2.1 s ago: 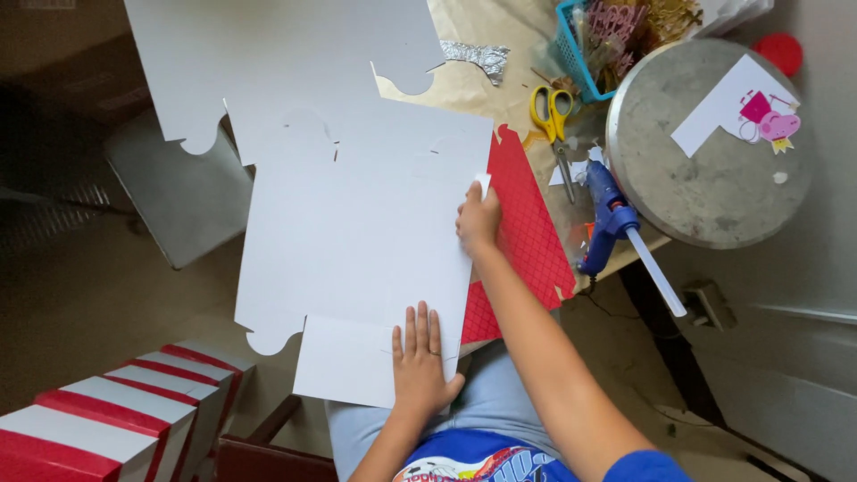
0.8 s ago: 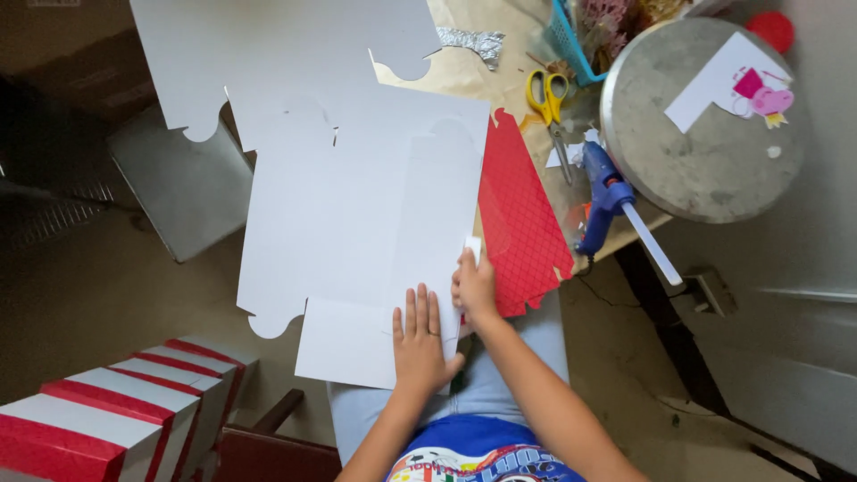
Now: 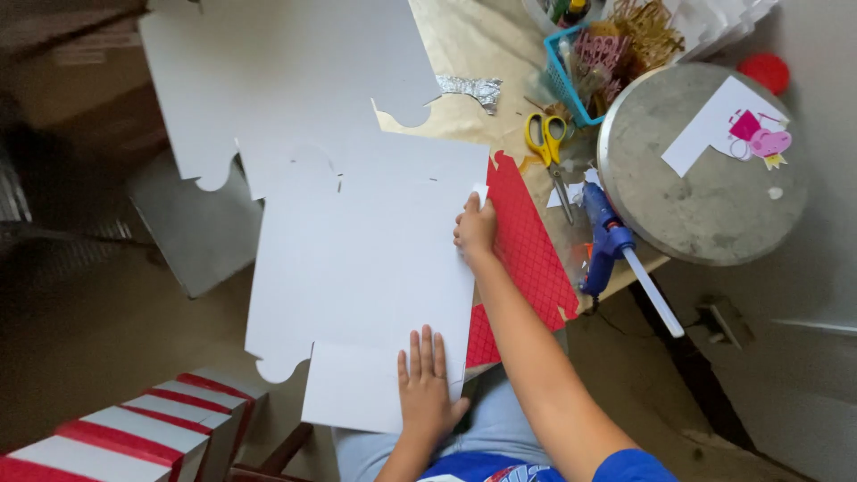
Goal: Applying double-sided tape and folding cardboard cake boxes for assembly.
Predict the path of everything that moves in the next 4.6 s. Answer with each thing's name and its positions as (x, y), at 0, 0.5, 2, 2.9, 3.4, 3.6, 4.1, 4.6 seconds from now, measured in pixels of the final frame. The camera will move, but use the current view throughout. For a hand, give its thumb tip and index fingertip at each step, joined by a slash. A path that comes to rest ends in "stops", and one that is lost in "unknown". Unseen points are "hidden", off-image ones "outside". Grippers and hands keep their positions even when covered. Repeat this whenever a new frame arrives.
white die-cut cardboard box blank: (366, 265) (368, 265) (372, 258) (370, 269) (343, 285) (352, 271) (349, 263) (355, 267)
white double-sided tape roll: (477, 201) (474, 282) (493, 189) (588, 365) (588, 370) (580, 366) (590, 364) (469, 345)
left hand: (462, 398)/(432, 332) (468, 396)/(435, 331) (470, 390)/(434, 326) (553, 394)/(545, 347) (500, 406)/(489, 354) (425, 371)/(397, 335) (460, 331)/(436, 296) (446, 364)/(429, 331)
right hand: (476, 192)/(469, 207) (473, 274)/(466, 287) (500, 178)/(492, 194) (610, 344)/(595, 354) (605, 348)/(591, 359) (596, 343)/(582, 354) (602, 349)/(587, 357) (473, 340)/(463, 352)

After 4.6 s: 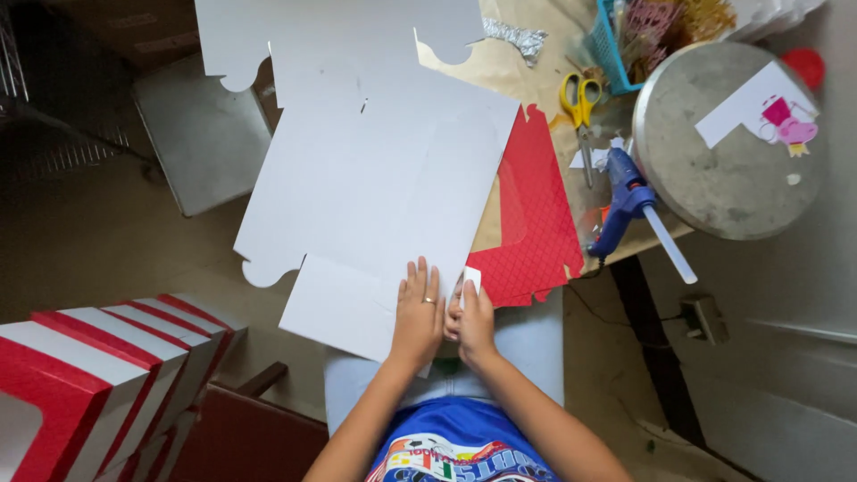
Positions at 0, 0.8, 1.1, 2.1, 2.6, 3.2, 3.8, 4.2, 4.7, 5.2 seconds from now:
white double-sided tape roll: (467, 287) (461, 277) (465, 270) (470, 253) (476, 230) (481, 209) (488, 200) (491, 185) (492, 171) (591, 318)
left hand: (441, 303)/(430, 267) (437, 330)/(438, 280) (438, 324)/(435, 280) (446, 292)/(452, 232) (454, 287)/(456, 236) (461, 270)/(454, 230) (462, 255)/(457, 198) (469, 235)/(449, 192) (452, 228)/(443, 207) (411, 251)/(390, 232)
right hand: (472, 282)/(460, 293) (465, 271)/(452, 282) (468, 265)/(456, 276) (472, 245)/(459, 258) (479, 225)/(467, 238) (483, 203)/(470, 217) (488, 192)/(474, 204) (494, 178)/(480, 194) (502, 168)/(488, 181) (602, 308)/(582, 311)

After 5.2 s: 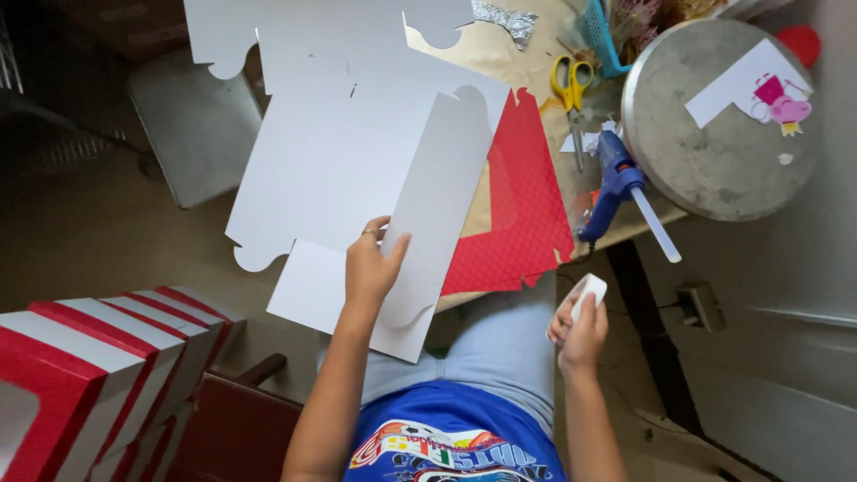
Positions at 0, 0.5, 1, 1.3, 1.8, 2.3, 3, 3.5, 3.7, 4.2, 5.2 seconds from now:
white die-cut cardboard box blank: (359, 174) (364, 163) (422, 190) (420, 193) (413, 183) (400, 178) (420, 179) (413, 177) (412, 176) stops
white double-sided tape roll: (581, 300) (612, 307) (596, 307) (585, 304) (553, 298) (546, 296) (554, 291) (557, 288) (555, 287) (552, 287) (538, 299)
left hand: (400, 233)/(379, 214) (415, 241)/(426, 211) (332, 316)/(353, 290) (413, 300)/(411, 260) (446, 286)/(436, 245) (338, 225)/(308, 193) (397, 287)/(392, 241) (350, 302)/(358, 231) (346, 261)/(339, 185) (335, 227)/(306, 168) (428, 267)/(406, 225)
right hand: (591, 290)/(572, 294) (615, 307)/(595, 309) (586, 318)/(591, 308) (565, 299)/(573, 298) (535, 300)/(535, 286) (530, 289)/(530, 298) (533, 292)/(532, 293) (530, 284)/(534, 287) (512, 286)/(538, 290) (504, 292)/(539, 290) (514, 297)/(525, 295)

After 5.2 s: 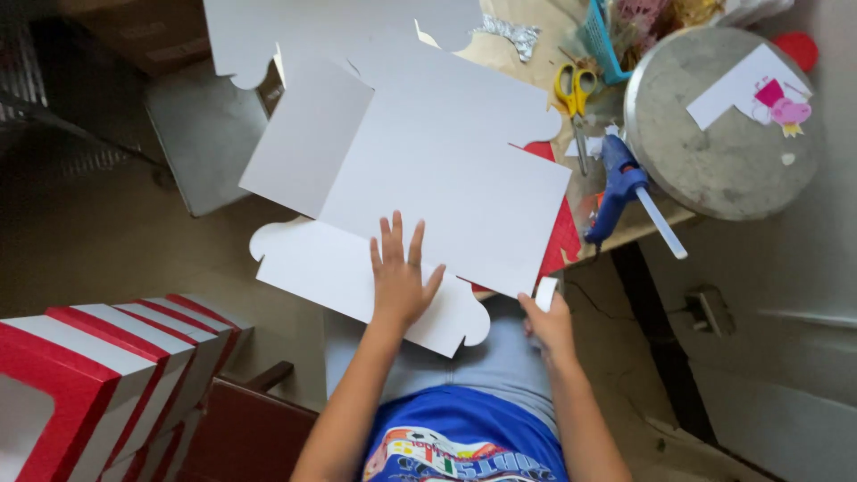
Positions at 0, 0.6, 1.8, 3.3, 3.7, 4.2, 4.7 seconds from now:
white die-cut cardboard box blank: (418, 171) (411, 172) (409, 178) (393, 196) (390, 194) (393, 191) (392, 187)
white double-sided tape roll: (544, 299) (517, 279) (437, 259) (467, 221) (466, 203) (470, 164) (472, 137)
left hand: (435, 266)/(413, 224) (442, 279)/(426, 236) (408, 226)/(418, 221) (440, 264)/(418, 230) stops
right hand: (520, 297)/(531, 296) (491, 286)/(503, 265) (425, 277)/(427, 256) (468, 209)/(458, 229) (468, 191)/(458, 212) (473, 153)/(462, 173) (478, 123)/(466, 146)

